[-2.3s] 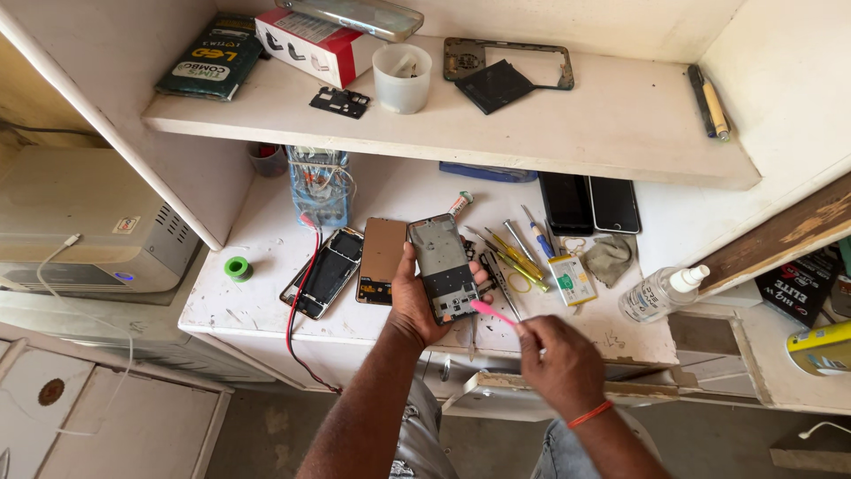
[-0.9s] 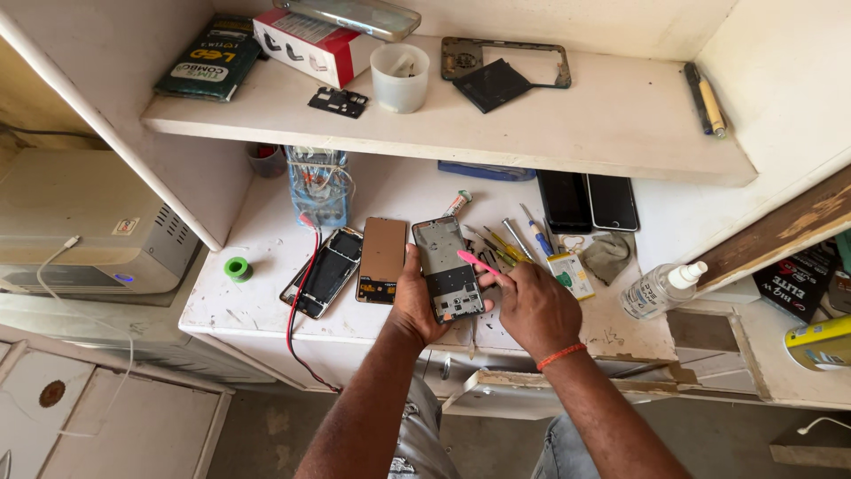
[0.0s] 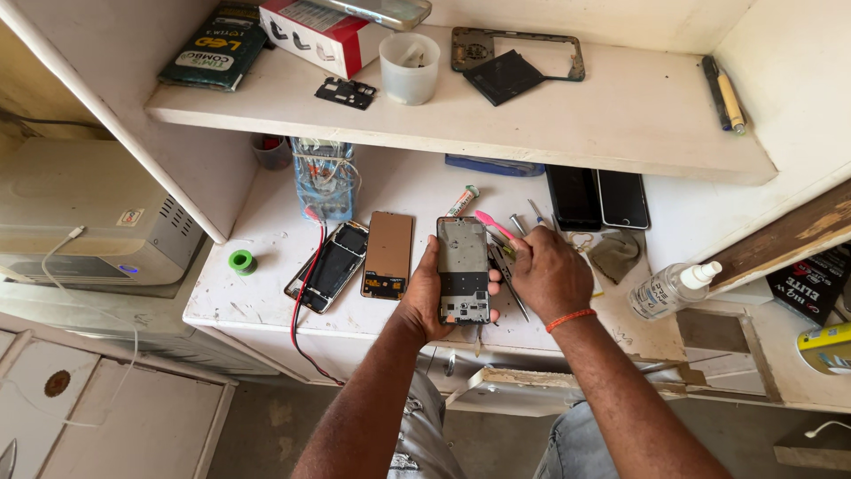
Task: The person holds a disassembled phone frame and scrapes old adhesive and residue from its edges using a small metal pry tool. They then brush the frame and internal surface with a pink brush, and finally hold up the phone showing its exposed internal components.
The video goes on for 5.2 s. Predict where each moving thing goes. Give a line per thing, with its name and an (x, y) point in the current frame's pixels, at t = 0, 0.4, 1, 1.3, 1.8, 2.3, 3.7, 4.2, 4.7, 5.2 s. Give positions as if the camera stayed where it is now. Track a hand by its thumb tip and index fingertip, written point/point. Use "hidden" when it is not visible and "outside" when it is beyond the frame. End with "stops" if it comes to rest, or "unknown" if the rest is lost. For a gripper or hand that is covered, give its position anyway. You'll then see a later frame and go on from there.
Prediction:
pink toothbrush: (505, 234) (493, 232) (505, 236) (482, 237) (487, 233) (508, 246) (502, 286) (508, 277) (524, 231) (472, 247)
right hand: (518, 243)/(531, 250) (511, 244)/(518, 251) (519, 249)/(530, 255) (494, 249)/(508, 257) (502, 247)/(513, 255) (518, 260)/(529, 268) (512, 296)/(519, 298) (518, 287)/(523, 288) (528, 248)/(529, 244) (498, 270)/(485, 249)

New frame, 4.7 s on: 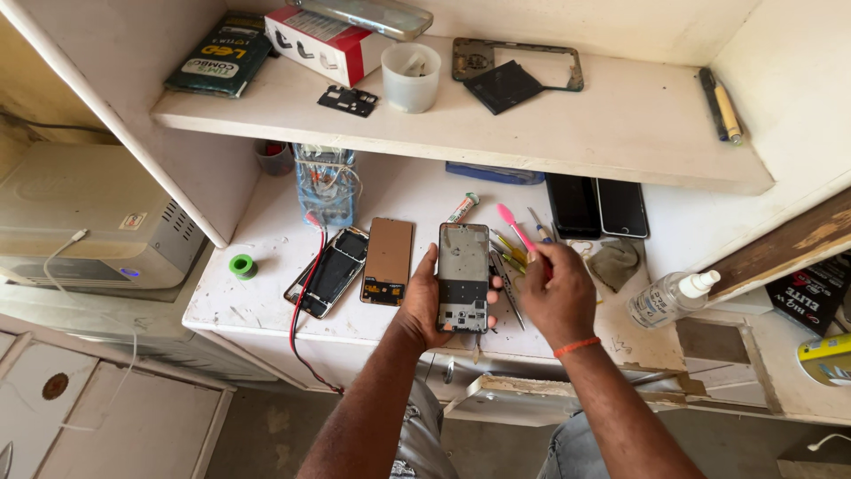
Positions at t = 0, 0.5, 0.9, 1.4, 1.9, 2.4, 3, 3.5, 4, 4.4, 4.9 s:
pink toothbrush: (524, 238) (471, 254) (487, 242) (467, 275) (482, 239) (483, 243) (471, 244) (461, 277) (468, 268) (463, 305) (457, 335)
left hand: (430, 241)/(486, 257) (440, 245)/(481, 263) (446, 245)/(487, 266) (435, 250)/(477, 269) (425, 246)/(486, 271) (411, 245)/(490, 274) (401, 251)/(478, 267) (404, 248)/(475, 272) (403, 244)/(482, 277) (396, 247)/(487, 270) (384, 252)/(481, 262)
right hand: (527, 255)/(528, 252) (497, 277)/(484, 256) (506, 276)/(488, 250) (493, 305)/(477, 282) (500, 281)/(489, 244) (504, 288)/(494, 246) (495, 277)/(480, 251) (494, 307)/(476, 281) (496, 296)/(478, 271) (492, 334)/(476, 308) (485, 373)/(468, 339)

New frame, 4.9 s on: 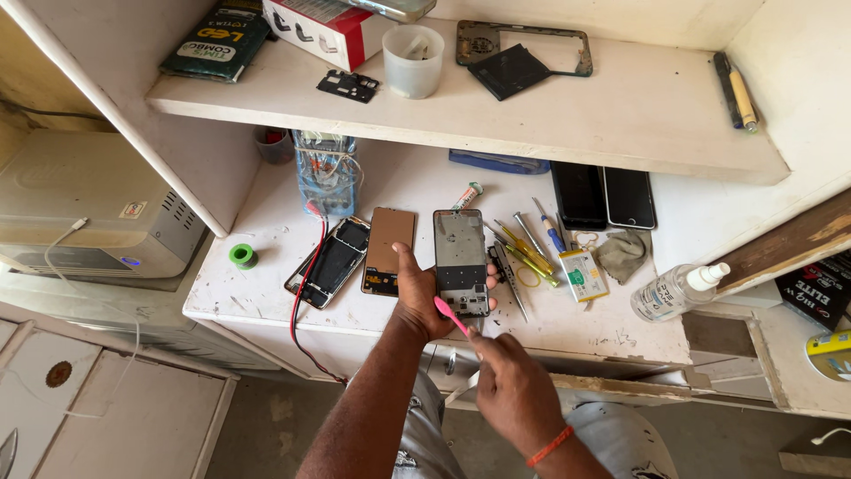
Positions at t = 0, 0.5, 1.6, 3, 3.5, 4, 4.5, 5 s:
pink toothbrush: (460, 326) (466, 330) (462, 337) (446, 271) (449, 241) (453, 247) (448, 296) (449, 299)
left hand: (386, 242)/(485, 253) (386, 244)/(477, 249) (386, 243)/(479, 249) (407, 239)/(478, 249) (430, 234)/(482, 249) (431, 237)/(483, 256) (423, 241)/(483, 252) (420, 241)/(481, 252)
right hand: (488, 364)/(471, 330) (485, 382)/(476, 337) (483, 393)/(469, 341) (462, 319)/(455, 280) (463, 279)/(455, 246) (463, 290)/(457, 251) (463, 350)/(455, 301) (466, 355)/(455, 304)

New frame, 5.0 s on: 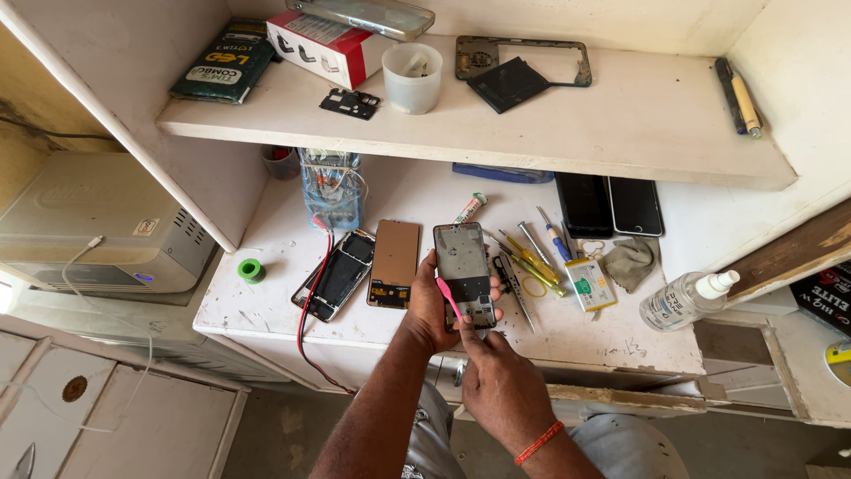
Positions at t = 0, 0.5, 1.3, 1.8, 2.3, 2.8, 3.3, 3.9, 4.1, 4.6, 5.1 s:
pink toothbrush: (456, 310) (456, 314) (510, 339) (509, 336) (470, 344) (512, 303) (509, 319) (504, 253) (509, 258) (509, 246) (471, 244)
left hand: (426, 252)/(487, 261) (428, 251)/(488, 258) (411, 245)/(484, 260) (404, 248)/(476, 261) (403, 250)/(475, 258) (409, 246)/(487, 258) (412, 245)/(489, 257) (425, 243)/(493, 259) (428, 244)/(495, 264) (435, 239)/(501, 262) (444, 246)/(493, 271)
right hand: (473, 366)/(462, 315) (474, 370)/(464, 318) (534, 398)/(519, 343) (525, 393)/(512, 343) (501, 391)/(489, 343) (530, 356)/(519, 310) (529, 372)/(518, 325) (513, 297)/(509, 257) (522, 305)/(515, 264) (513, 295)/(510, 260) (486, 296)/(482, 254)

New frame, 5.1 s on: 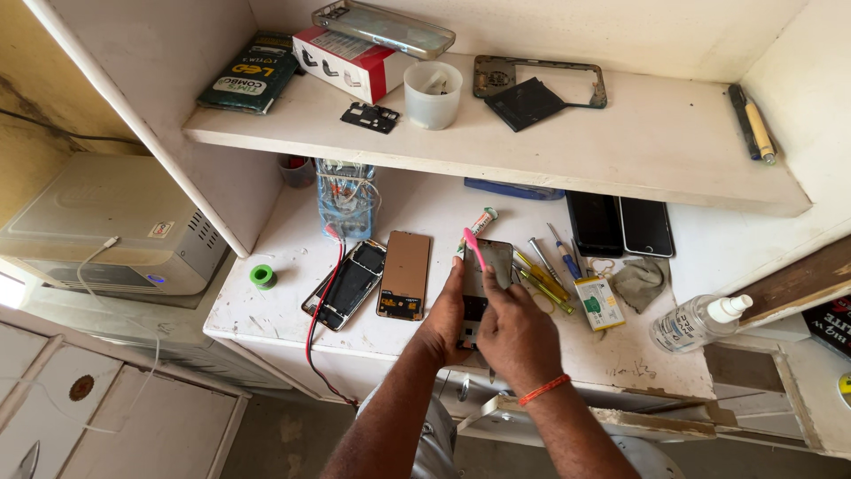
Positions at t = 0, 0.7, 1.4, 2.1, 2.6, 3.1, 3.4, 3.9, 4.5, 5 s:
grey disassembled phone frame: (483, 293) (485, 293) (483, 291) (478, 289) (481, 289) (474, 286) (469, 285) stops
pink toothbrush: (480, 258) (508, 261) (471, 291) (471, 319) (480, 277) (473, 306) (468, 304) (511, 356) (509, 351) (491, 359)
left hand: (453, 258)/(501, 286) (456, 255)/(504, 282) (448, 256)/(506, 281) (446, 265)/(503, 282) (455, 264)/(497, 278) (445, 268)/(495, 277) (440, 264)/(490, 274) (423, 256)/(482, 270) stops
right hand: (493, 311)/(491, 269) (514, 308)/(511, 270) (486, 344)/(479, 300) (490, 372)/(481, 323) (494, 327)/(486, 286) (490, 353)/(481, 310) (486, 351)/(477, 308) (529, 414)/(519, 357) (527, 407)/(518, 354) (507, 412)/(497, 360)

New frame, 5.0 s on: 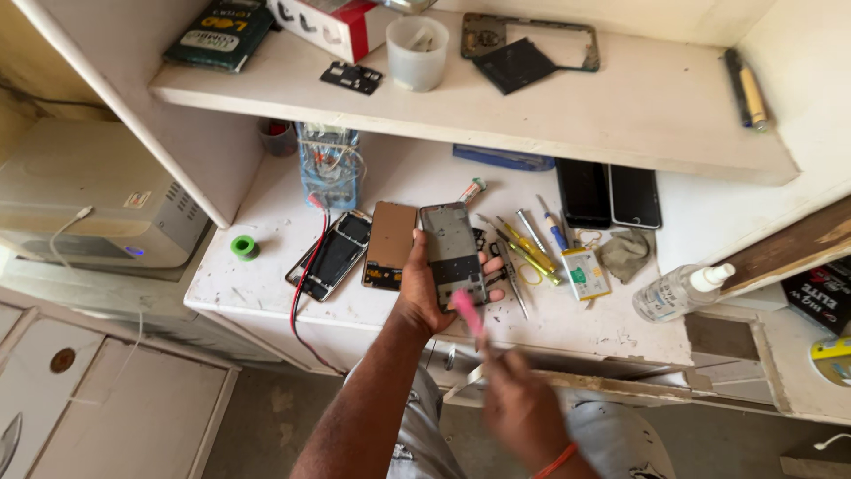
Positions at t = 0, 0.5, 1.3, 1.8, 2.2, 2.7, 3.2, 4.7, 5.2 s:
grey disassembled phone frame: (453, 257) (453, 256) (461, 256) (468, 262) stops
pink toothbrush: (477, 330) (494, 318) (501, 307) (493, 232) (468, 231) (465, 231) (481, 232) (492, 232) (500, 230)
left hand: (410, 232)/(472, 241) (408, 232)/(473, 241) (419, 230)/(480, 237) (434, 227)/(490, 249) (441, 228)/(492, 255) (441, 228)/(489, 254) (440, 229)/(490, 250) stops
right hand: (492, 381)/(483, 331) (508, 370)/(502, 324) (515, 359)/(508, 317) (502, 281)/(499, 241) (484, 283)/(476, 240) (479, 285)/(474, 244) (490, 283)/(487, 235) (505, 270)/(496, 232) (514, 275)/(503, 239)

